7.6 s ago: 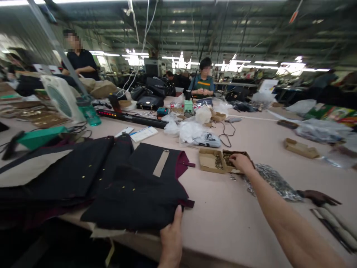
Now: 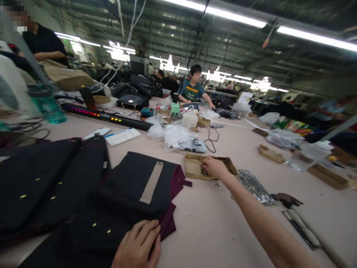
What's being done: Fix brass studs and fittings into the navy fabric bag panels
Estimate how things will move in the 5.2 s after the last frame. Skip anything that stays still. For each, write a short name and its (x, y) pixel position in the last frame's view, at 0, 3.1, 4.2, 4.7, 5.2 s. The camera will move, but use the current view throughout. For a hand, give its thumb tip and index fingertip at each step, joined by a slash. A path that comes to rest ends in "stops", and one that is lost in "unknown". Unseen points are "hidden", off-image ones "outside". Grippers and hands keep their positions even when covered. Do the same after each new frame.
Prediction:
navy bag panel with maroon lining: hidden hidden (114, 219) (117, 214) (126, 221)
right hand: (204, 165)/(204, 167) (205, 171)/(204, 172) (163, 233)/(161, 235) (165, 233)/(165, 219) (165, 247)/(170, 225)

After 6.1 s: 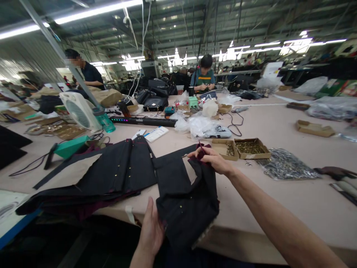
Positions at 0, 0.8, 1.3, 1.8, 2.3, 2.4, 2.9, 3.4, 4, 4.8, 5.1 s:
navy bag panel with maroon lining: (187, 195) (194, 200) (176, 180) (170, 181) (175, 185) (178, 183) (194, 182) (199, 181) stops
left hand: (155, 198)/(169, 195) (168, 169)/(167, 167) (134, 176)/(132, 178) unknown
right hand: (201, 161)/(197, 157) (214, 171)/(210, 166) (205, 147)/(201, 144) (197, 189)/(193, 173) (189, 201)/(191, 184) (197, 194)/(193, 187) (222, 191)/(216, 188) (233, 194)/(230, 184) (221, 194)/(221, 195) (224, 194)/(223, 196) (224, 195)/(223, 194)

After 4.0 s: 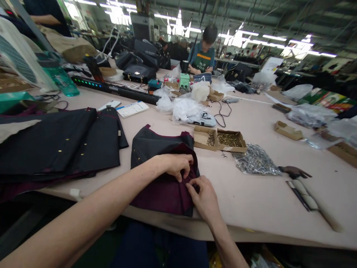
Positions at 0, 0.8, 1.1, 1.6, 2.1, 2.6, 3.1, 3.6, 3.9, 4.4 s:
navy bag panel with maroon lining: (165, 171) (164, 172) (164, 171) (163, 169) (163, 158) (163, 159) (165, 172) (163, 172) stops
left hand: (180, 182)/(184, 180) (185, 179)/(184, 178) (186, 181)/(185, 176) (185, 181)/(189, 170) stops
right hand: (188, 185)/(188, 186) (192, 185)/(191, 187) (192, 186)/(190, 185) (192, 188)/(186, 185) (217, 137)/(213, 138) (212, 138)/(211, 140) (208, 136)/(209, 138) (190, 179)/(187, 180) stops

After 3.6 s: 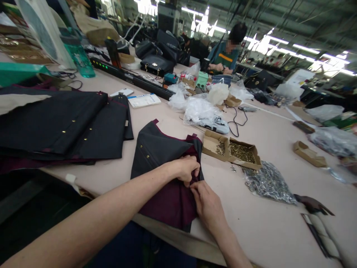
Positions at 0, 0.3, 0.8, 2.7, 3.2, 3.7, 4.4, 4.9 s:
navy bag panel with maroon lining: (166, 176) (166, 177) (166, 176) (182, 153) (176, 152) (172, 152) (171, 153) (171, 156)
right hand: (194, 190)/(190, 190) (192, 190)/(189, 189) (191, 189)/(188, 189) (211, 194)/(206, 188) (244, 148)/(242, 148) (233, 144)/(227, 143) (255, 179)/(249, 174) (251, 191)/(248, 189)

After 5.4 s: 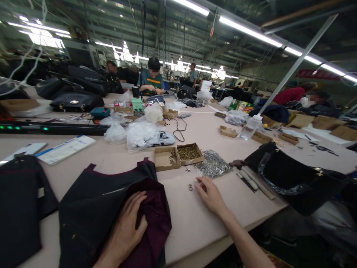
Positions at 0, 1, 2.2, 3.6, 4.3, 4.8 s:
navy bag panel with maroon lining: (114, 216) (111, 234) (115, 232) stops
small brass ring fitting: (190, 188) (149, 215) hidden hidden hidden hidden
left hand: (143, 213)/(148, 196) (143, 216)/(145, 222) unknown
right hand: (196, 186)/(194, 181) (147, 221)/(147, 217) (141, 217)/(145, 212) (148, 221)/(148, 211) (152, 220)/(145, 211) (154, 220)/(146, 222)

